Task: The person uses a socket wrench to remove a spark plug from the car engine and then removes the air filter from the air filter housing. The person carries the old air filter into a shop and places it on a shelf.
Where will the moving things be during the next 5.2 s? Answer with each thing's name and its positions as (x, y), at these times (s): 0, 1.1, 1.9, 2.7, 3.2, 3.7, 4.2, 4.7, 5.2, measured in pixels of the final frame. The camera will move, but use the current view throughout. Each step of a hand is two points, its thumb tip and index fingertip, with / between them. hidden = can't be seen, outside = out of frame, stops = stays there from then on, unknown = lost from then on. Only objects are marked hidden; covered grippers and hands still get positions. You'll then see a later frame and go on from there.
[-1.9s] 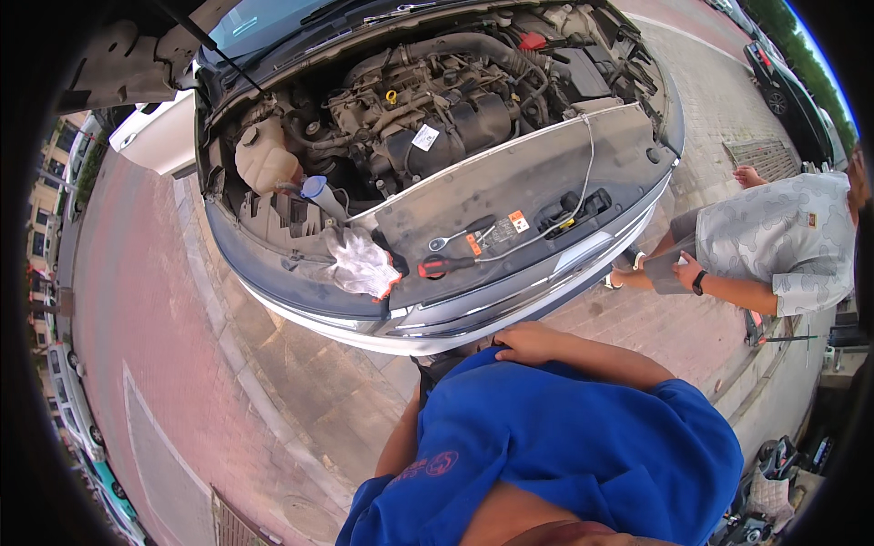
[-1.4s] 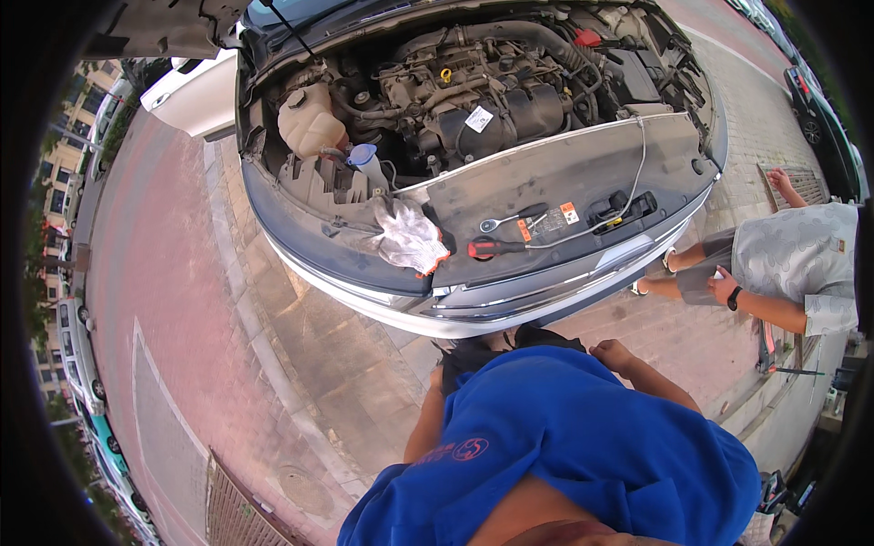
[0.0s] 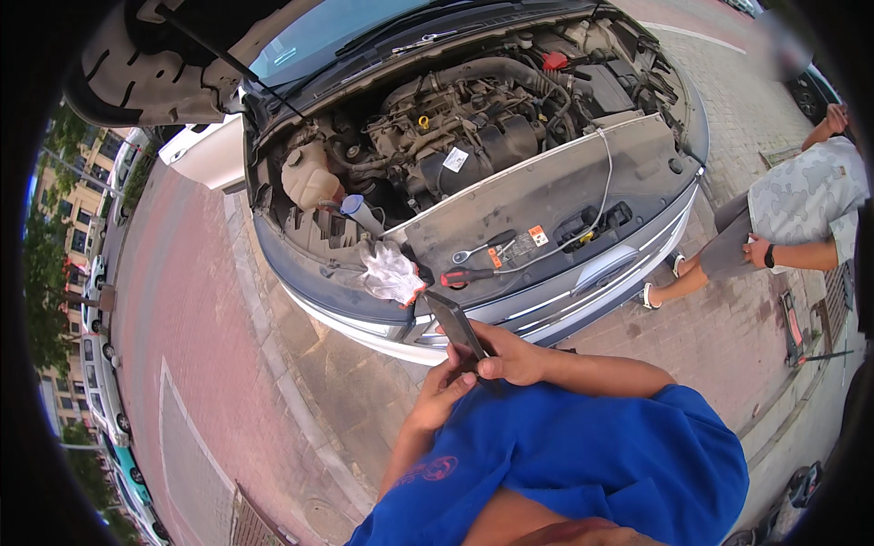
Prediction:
black smartphone: (456, 329) (603, 363) hidden hidden hidden hidden hidden hidden hidden
left hand: (475, 380)/(479, 360) (619, 368)/(607, 364) (629, 360)/(626, 360) (656, 335)/(649, 336) (677, 115)/(664, 119) (649, 99)/(630, 109) (653, 105)/(637, 112) (651, 101)/(639, 107) (623, 116)/(622, 102)
right hand: (483, 372)/(444, 340) (659, 388)/(647, 384) (719, 359)/(713, 371) (737, 272)/(736, 278) (675, 72)/(677, 74) (606, 80)/(608, 79) (606, 80)/(609, 81) (606, 80)/(609, 82) (592, 68)/(596, 83)

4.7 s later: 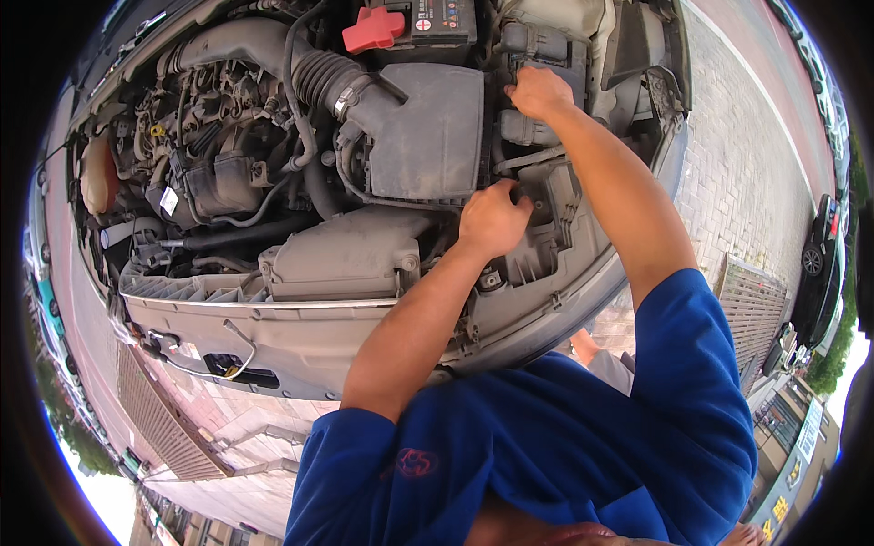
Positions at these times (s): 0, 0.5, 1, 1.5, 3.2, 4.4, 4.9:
gray air filter housing cover: (423, 132) (429, 126) (440, 132) (450, 140) (458, 102) (442, 96) (466, 99)
orange-framed pleated air filter: hidden hidden hidden (493, 177) (493, 177) (451, 128) (450, 130)
left hand: (527, 203)/(509, 186) (454, 187)/(481, 156) (448, 200)/(478, 162) (430, 207)/(467, 168) (404, 208)/(399, 200) (453, 161)/(440, 151) (451, 166)/(443, 154)
right hand: (510, 87)/(524, 89) (468, 61)/(480, 84) (458, 65)/(472, 90) (446, 68)/(471, 84) (499, 8)/(506, 42) (493, 14)/(464, 27) (498, 11)/(508, 43)

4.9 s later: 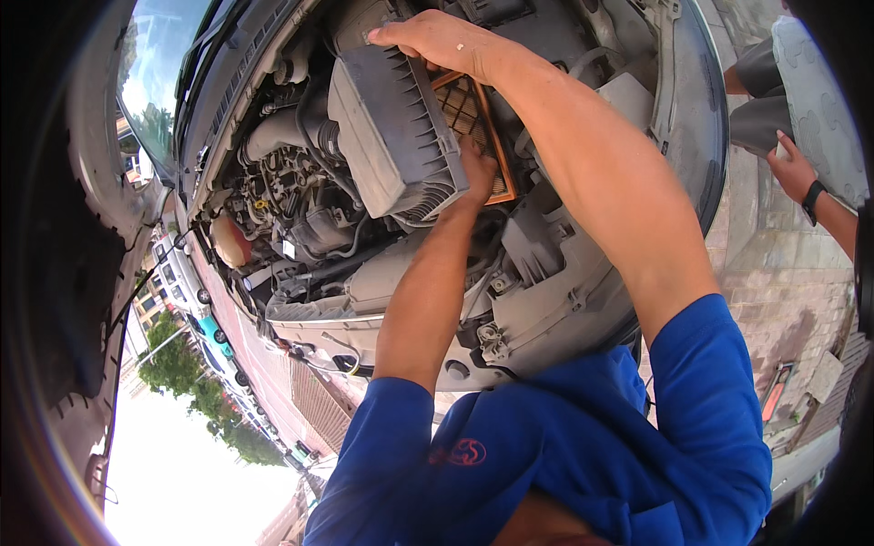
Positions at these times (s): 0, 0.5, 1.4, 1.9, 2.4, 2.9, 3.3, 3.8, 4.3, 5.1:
gray air filter housing cover: (393, 134) (390, 135) (403, 129) (413, 129) (420, 149) (420, 149) (420, 149) (420, 149) (420, 149) hidden
orange-framed pleated air filter: (467, 134) (480, 138) (497, 96) (504, 57) (498, 48) (604, 407) (633, 457) (681, 488) (733, 470) (810, 454)
left hand: (490, 165)/(478, 156) (483, 158)/(471, 150) (471, 134)/(458, 119) (499, 145)/(485, 126) (508, 247)/(488, 211) (581, 401)/(564, 465) (561, 484)/(585, 456) (658, 506)/(680, 487) (753, 451)/(749, 445) unknown
right hand: (369, 41)/(415, 49) (386, 43)/(416, 54) (453, 36)/(488, 19) outside outside unknown

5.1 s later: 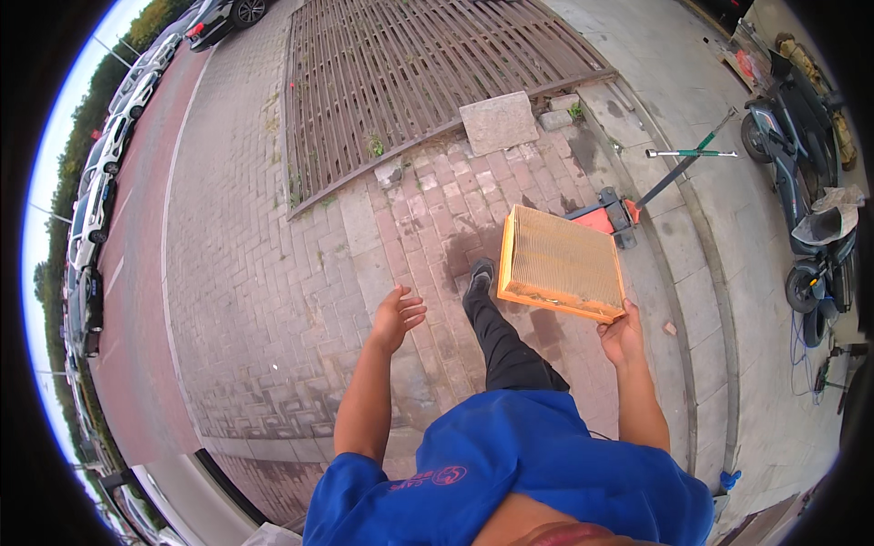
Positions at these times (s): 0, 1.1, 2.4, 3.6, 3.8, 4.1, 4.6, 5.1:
orange-framed pleated air filter: (563, 263) (583, 11) outside outside outside outside outside outside
left hand: (396, 292)/(408, 297) (403, 3)/(401, 6) outside outside outside outside outside outside
right hand: (627, 297)/(614, 298) outside/(596, 1) outside outside outside outside outside outside

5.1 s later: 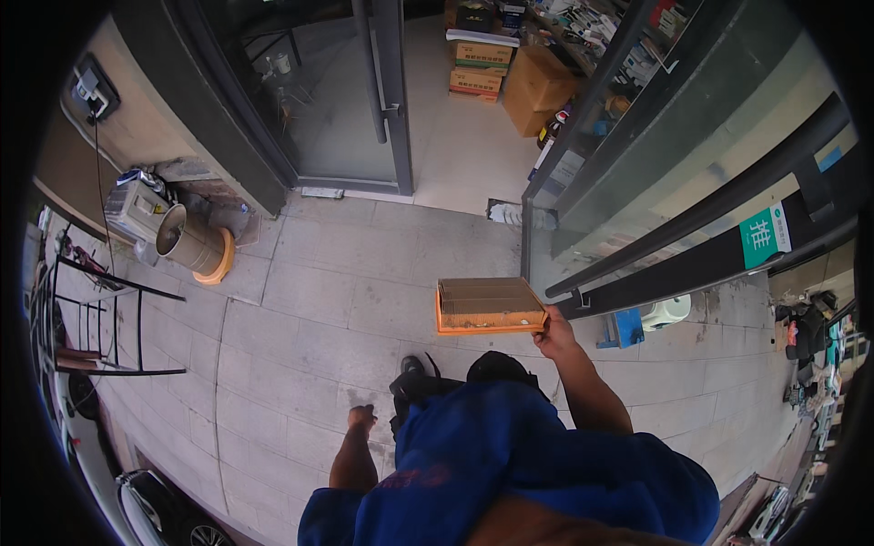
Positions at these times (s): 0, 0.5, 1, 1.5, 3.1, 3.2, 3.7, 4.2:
orange-framed pleated air filter: (489, 306) (485, 150) (530, 73) (547, 56) stops
left hand: (370, 408)/(373, 412) (414, 170)/(414, 176) (460, 95)/(459, 99) (459, 50)/(459, 53) (557, 28)/(556, 29) (559, 31)/(558, 31) (553, 26)/(556, 29) (555, 33)/(554, 33)
right hand: (546, 303)/(536, 310) (530, 162)/(519, 162) (556, 87)/(548, 86) (566, 71)/(561, 70) (567, 87)/(568, 88) stops

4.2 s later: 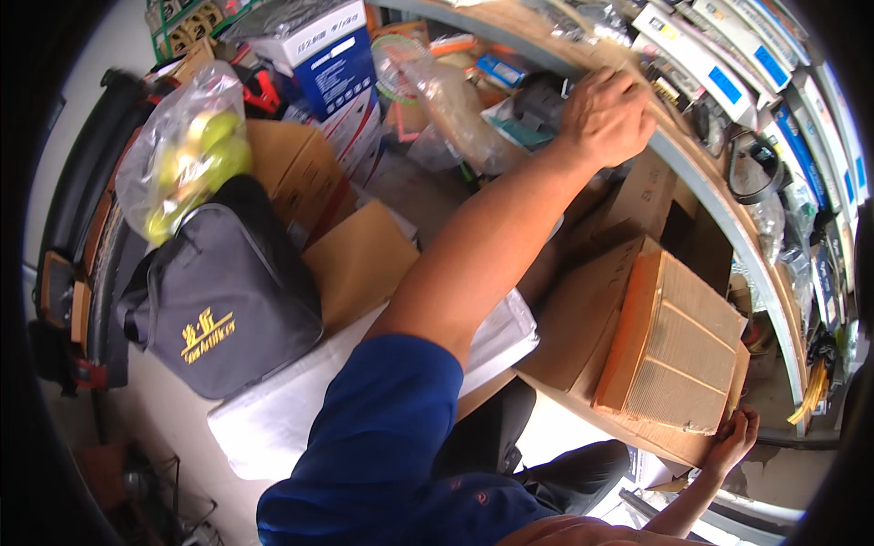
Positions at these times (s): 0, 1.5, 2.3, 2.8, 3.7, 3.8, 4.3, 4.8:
clear plastic bag with pale contents: (453, 109) (453, 109) (453, 109) (452, 101) (466, 129) (467, 133) (453, 151) (443, 154)
left hand: (645, 111)/(636, 107) (670, 89)/(646, 53) (654, 68)/(638, 46) (497, 135)/(485, 132) (442, 132)/(443, 133) (441, 146)/(441, 148) (458, 222)/(453, 223) (474, 172)/(477, 170)

